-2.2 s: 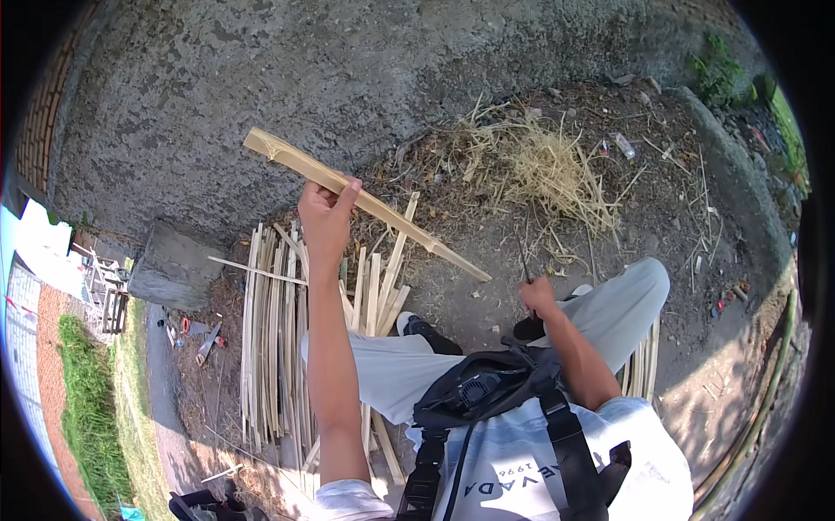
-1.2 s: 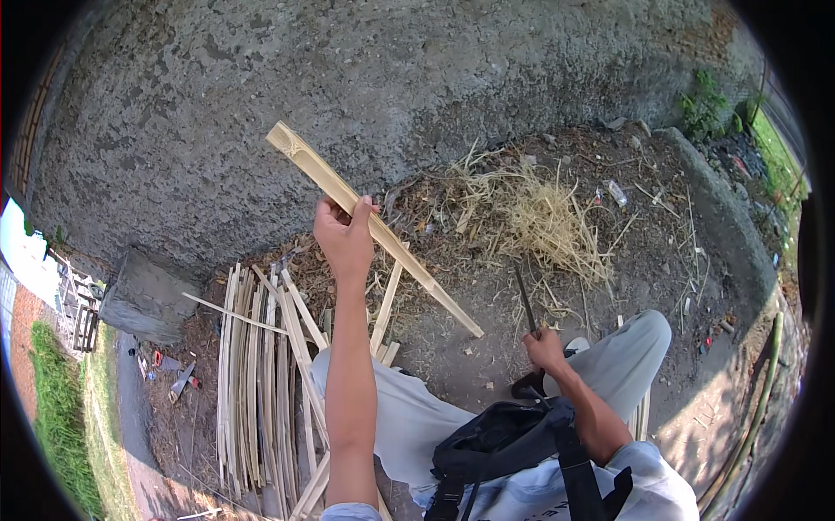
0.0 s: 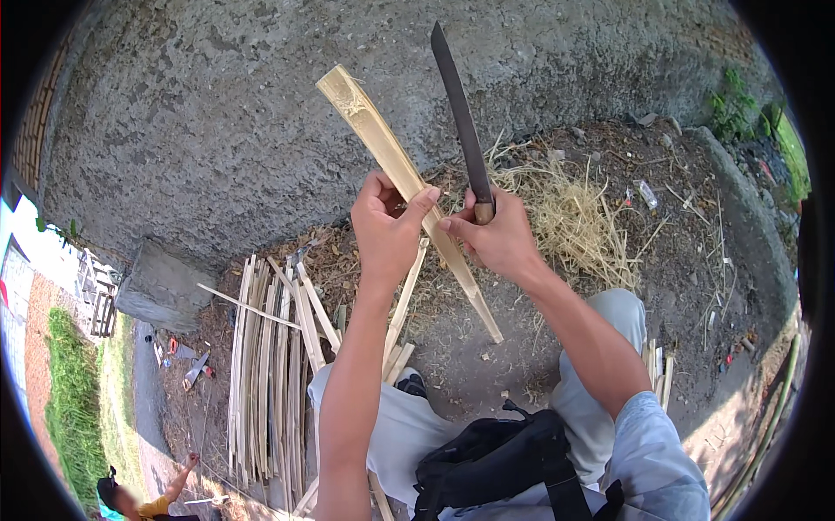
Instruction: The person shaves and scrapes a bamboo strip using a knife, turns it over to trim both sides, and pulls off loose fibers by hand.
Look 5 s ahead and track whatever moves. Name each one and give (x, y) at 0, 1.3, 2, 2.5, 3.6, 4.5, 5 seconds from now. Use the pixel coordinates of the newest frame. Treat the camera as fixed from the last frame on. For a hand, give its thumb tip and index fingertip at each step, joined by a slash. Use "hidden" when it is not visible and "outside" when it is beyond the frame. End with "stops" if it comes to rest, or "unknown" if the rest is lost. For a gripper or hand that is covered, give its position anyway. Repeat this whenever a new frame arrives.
bamboo strip with green back: (420, 198) (393, 231) (390, 229) (390, 228) (372, 254) (397, 267) (403, 275)
long dark knife: (465, 130) (434, 165) (419, 170) (419, 168) (442, 170) (431, 273) (429, 272)
long thin bamboo fiber: hidden hidden hidden (396, 220) (461, 167) (447, 163) hidden
left hand: (433, 186)/(413, 181) (395, 200)/(372, 202) (399, 212)/(376, 196) (396, 208)/(372, 200) (362, 226)/(342, 222) (341, 204)/(363, 251) (342, 204)/(365, 256)
right hand: (449, 222)/(470, 213) (428, 252)/(449, 242) (434, 257)/(451, 240) (432, 251)/(447, 238) (461, 239)/(473, 234) (457, 289)/(468, 313) (459, 293)/(467, 323)

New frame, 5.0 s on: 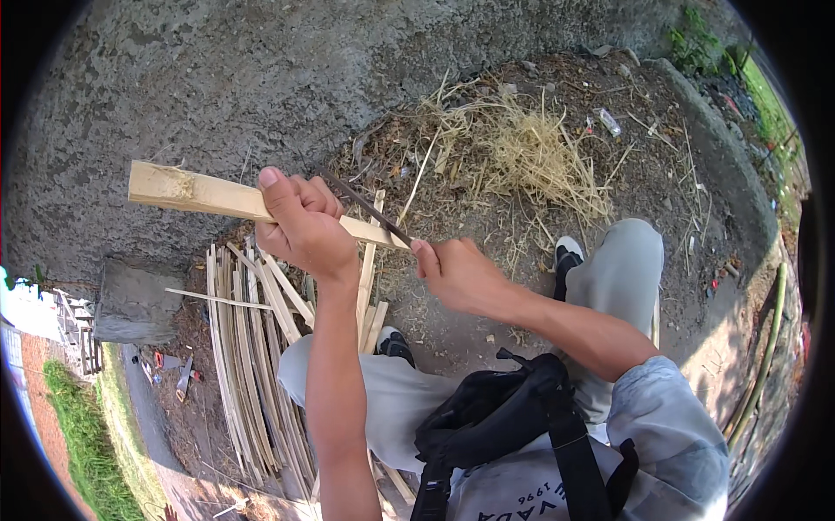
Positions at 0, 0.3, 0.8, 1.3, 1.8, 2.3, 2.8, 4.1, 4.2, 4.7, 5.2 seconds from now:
bamboo strip with green back: (346, 227) (342, 229) (342, 231) (329, 225) (325, 224) (336, 199) (348, 202) (331, 203) (338, 208) (339, 187) (334, 192)
long dark knife: (382, 220) (392, 238) (418, 248) (411, 244) (402, 244) (407, 231) (430, 241) (391, 217) (427, 242) (439, 240) (410, 226)
left hand: (261, 159)/(300, 214) (252, 171)/(287, 226) (245, 174)/(288, 230) (241, 167)/(279, 217) (249, 168)/(277, 200) (316, 119)/(319, 155) (301, 130)/(317, 167) (314, 150)/(322, 164) (303, 149)/(320, 158) (345, 142)/(344, 144) (332, 151)/(335, 151)
right hand: (419, 238)/(435, 270) (419, 258)/(435, 281) (436, 260)/(446, 278) (429, 256)/(448, 279) (423, 257)/(442, 284) (442, 253)/(450, 280) (448, 250)/(463, 275) (442, 253)/(460, 283) (450, 257)/(468, 285) (459, 253)/(470, 260) (445, 249)/(455, 255)

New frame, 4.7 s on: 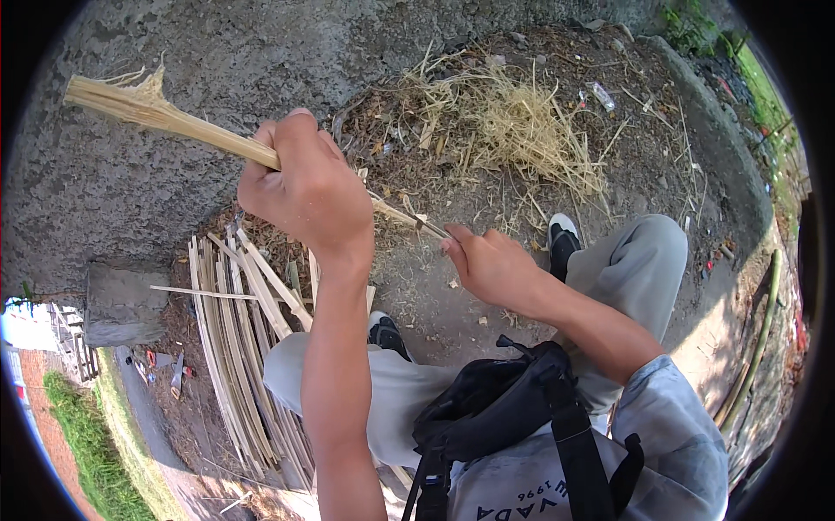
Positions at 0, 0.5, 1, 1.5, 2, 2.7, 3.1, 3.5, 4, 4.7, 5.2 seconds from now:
bamboo strip with green back: (313, 175) (308, 181) (329, 206) (338, 218) (288, 200) (310, 200) (309, 216) (295, 227) (286, 246) (281, 265) (273, 249)
long dark knife: (428, 225) (395, 213) (416, 217) (397, 162) (469, 131) (371, 198) (388, 214) (380, 220) (386, 225) (400, 242) (400, 233)
long thin bamboo fiber: hidden hidden (333, 166) (294, 108) (323, 132) hidden hidden hidden hidden hidden hidden
left hand: (317, 123)/(317, 125) (303, 135)/(307, 134) (267, 126)/(283, 152) (286, 156)/(270, 204) (176, 155)/(223, 159) (186, 164)/(249, 152) (181, 187)/(247, 172) (170, 206)/(229, 186) (154, 239)/(216, 207) (149, 286)/(205, 239) (148, 252)/(203, 212)
right hand: (451, 239)/(462, 245) (436, 238)/(446, 244) (450, 238)/(460, 256) (433, 184)/(451, 212) (512, 158)/(523, 176) (407, 228)/(424, 255) (419, 234)/(435, 258) (416, 244)/(436, 268) (419, 254)/(434, 266) (436, 272)/(447, 278) (435, 265)/(450, 274)

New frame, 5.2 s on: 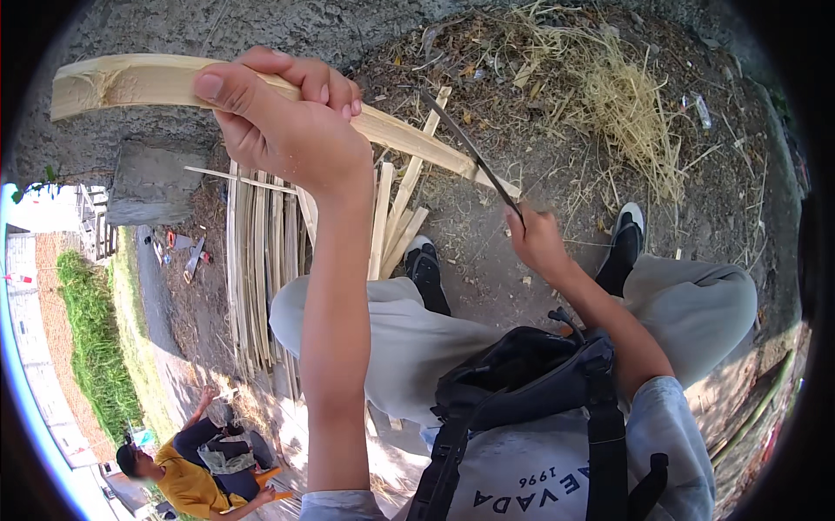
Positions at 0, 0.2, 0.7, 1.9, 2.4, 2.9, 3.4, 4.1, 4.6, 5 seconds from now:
bamboo strip with green back: (365, 121) (361, 123) (346, 134) (388, 145) (379, 90) (417, 123) (478, 140) (507, 152) (502, 135) (473, 128)
long dark knife: (480, 162) (520, 194) (496, 179) (510, 196) (488, 156) (490, 171) (488, 165) (521, 192) (478, 147) (476, 153)
left hand: (182, 88)/(276, 58) (183, 85)/(270, 57) (169, 106)/(256, 69) (176, 121)/(258, 96) (227, 35)/(287, 37) (293, 31)/(319, 71) (344, 15)/(368, 87) (397, 24)/(403, 88) (405, 2)/(408, 71) (346, 2)/(363, 64)
right hand: (508, 207)/(518, 222) (529, 217)/(539, 233) (518, 211)/(529, 229) (524, 223)/(533, 238) (512, 192)/(521, 208) (512, 198)/(520, 216) (516, 216)/(524, 229) (531, 213)/(537, 227) (518, 206)/(521, 219) (514, 213)/(517, 227)

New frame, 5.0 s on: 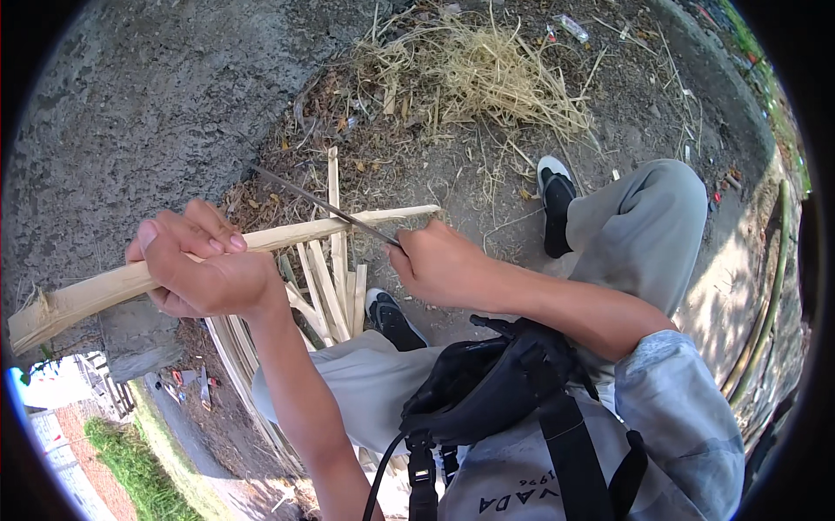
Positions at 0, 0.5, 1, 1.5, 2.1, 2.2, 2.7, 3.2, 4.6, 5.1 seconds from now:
bamboo strip with green back: (267, 238) (253, 245) (246, 258) (219, 245) (225, 237) (228, 237) (234, 242) (248, 243) (252, 268) (244, 265)
long dark knife: (344, 216) (408, 224) (420, 222) (396, 210) (366, 189) (366, 192) (321, 229) (377, 219) (308, 240) (339, 233)
left hand: (148, 222)/(178, 250) (152, 223)/(182, 255) (154, 244)/(179, 267) (119, 258)/(151, 232) (121, 236)/(166, 219) (123, 240)/(160, 220) (136, 229)/(171, 233) (139, 233)/(189, 266) (146, 266)/(191, 289) (143, 271)/(175, 288)
right hand: (399, 248)/(415, 256) (424, 241)/(434, 245) (431, 244)/(446, 249) (400, 225)/(401, 200) (391, 209)/(406, 223) (391, 213)/(408, 223) (360, 244)/(375, 247) (385, 226)/(409, 247) (366, 247)/(391, 269) (362, 236)/(387, 253)

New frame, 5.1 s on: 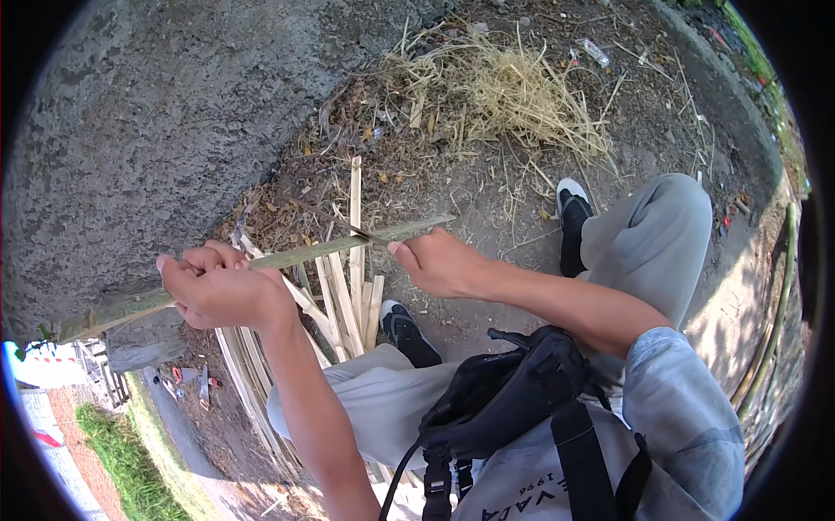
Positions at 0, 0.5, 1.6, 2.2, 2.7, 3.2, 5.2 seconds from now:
bamboo strip with green back: (277, 260) (292, 284) (311, 253) (302, 252) (294, 257) (297, 254) (214, 270)
long dark knife: (369, 237) (402, 253) (460, 249) (442, 246) (456, 248) (462, 240) (368, 225)
left hand: (163, 256)/(198, 278) (169, 297)/(211, 320) (152, 265)/(177, 285) (145, 263)/(175, 283) (151, 266)/(177, 285) (156, 255)/(182, 283) (186, 238)/(208, 264)
right hand: (394, 242)/(416, 262) (437, 268)/(451, 279) (479, 257)/(486, 266) (470, 259)/(479, 271) (480, 266)/(487, 274) (477, 252)/(484, 269) (418, 237)/(435, 259)

